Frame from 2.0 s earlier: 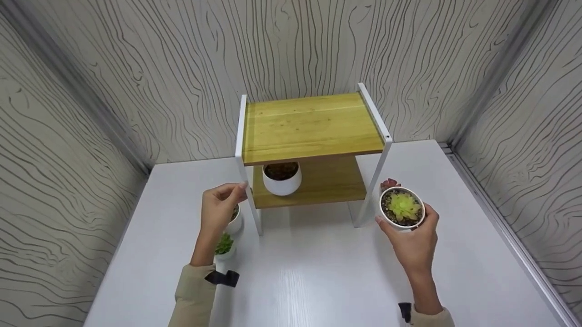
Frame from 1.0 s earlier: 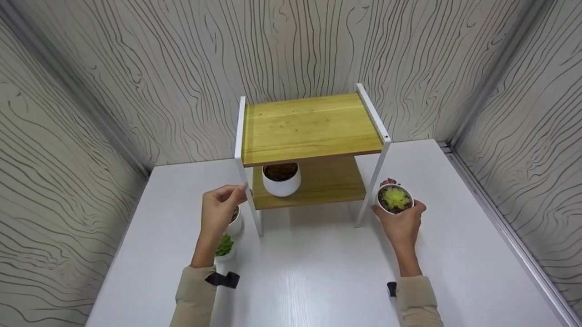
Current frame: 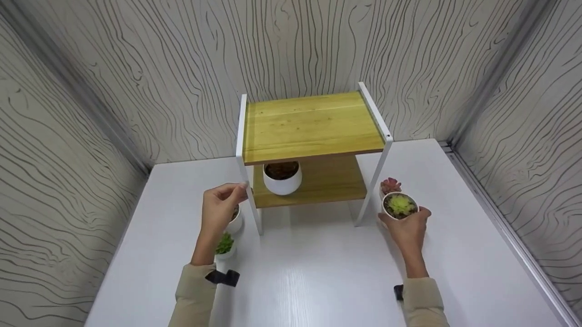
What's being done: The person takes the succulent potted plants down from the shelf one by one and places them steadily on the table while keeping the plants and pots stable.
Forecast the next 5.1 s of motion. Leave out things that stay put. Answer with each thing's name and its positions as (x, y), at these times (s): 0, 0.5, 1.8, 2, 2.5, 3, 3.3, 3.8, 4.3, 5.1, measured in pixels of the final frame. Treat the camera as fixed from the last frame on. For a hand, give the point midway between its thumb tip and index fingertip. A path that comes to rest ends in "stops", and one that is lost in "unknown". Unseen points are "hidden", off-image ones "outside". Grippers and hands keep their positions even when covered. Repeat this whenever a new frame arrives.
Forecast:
left hand: (254, 194) (255, 194) (255, 194) (255, 194) (255, 195) (249, 193) (256, 197) (276, 197) (291, 195) (281, 190)
right hand: (407, 219) (409, 221) (412, 221) (417, 216) (413, 204) (403, 193) (398, 190) (391, 186) (386, 179) (381, 174)

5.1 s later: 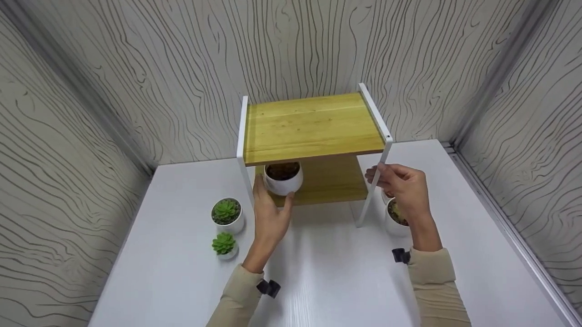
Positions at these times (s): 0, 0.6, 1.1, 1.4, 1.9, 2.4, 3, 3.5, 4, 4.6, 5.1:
reddish-brown succulent in round white pot: (283, 177) (283, 177) (283, 177) (284, 174) (284, 173) (287, 173) (292, 175) (295, 182) (292, 190) (290, 197) (286, 202)
left hand: (283, 191) (281, 187) (290, 180) (293, 178) (292, 177) (294, 179) (299, 181) (304, 189) (302, 199) (299, 206) (295, 210)

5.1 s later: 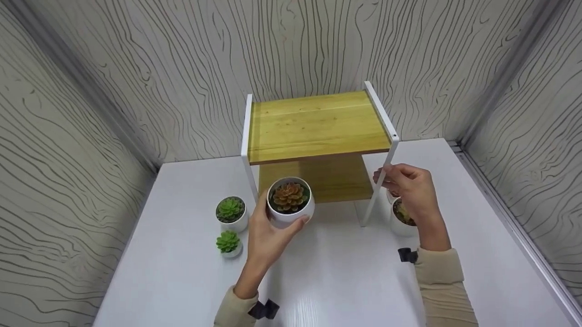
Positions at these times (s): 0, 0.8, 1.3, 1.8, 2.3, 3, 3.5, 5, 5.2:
reddish-brown succulent in round white pot: (290, 201) (277, 214) (267, 223) (254, 229) (230, 223) (207, 216) (193, 214) (194, 222) (193, 222)
left hand: (300, 209) (286, 223) (273, 233) (260, 238) (237, 233) (215, 226) (202, 224) (201, 230) (199, 231)

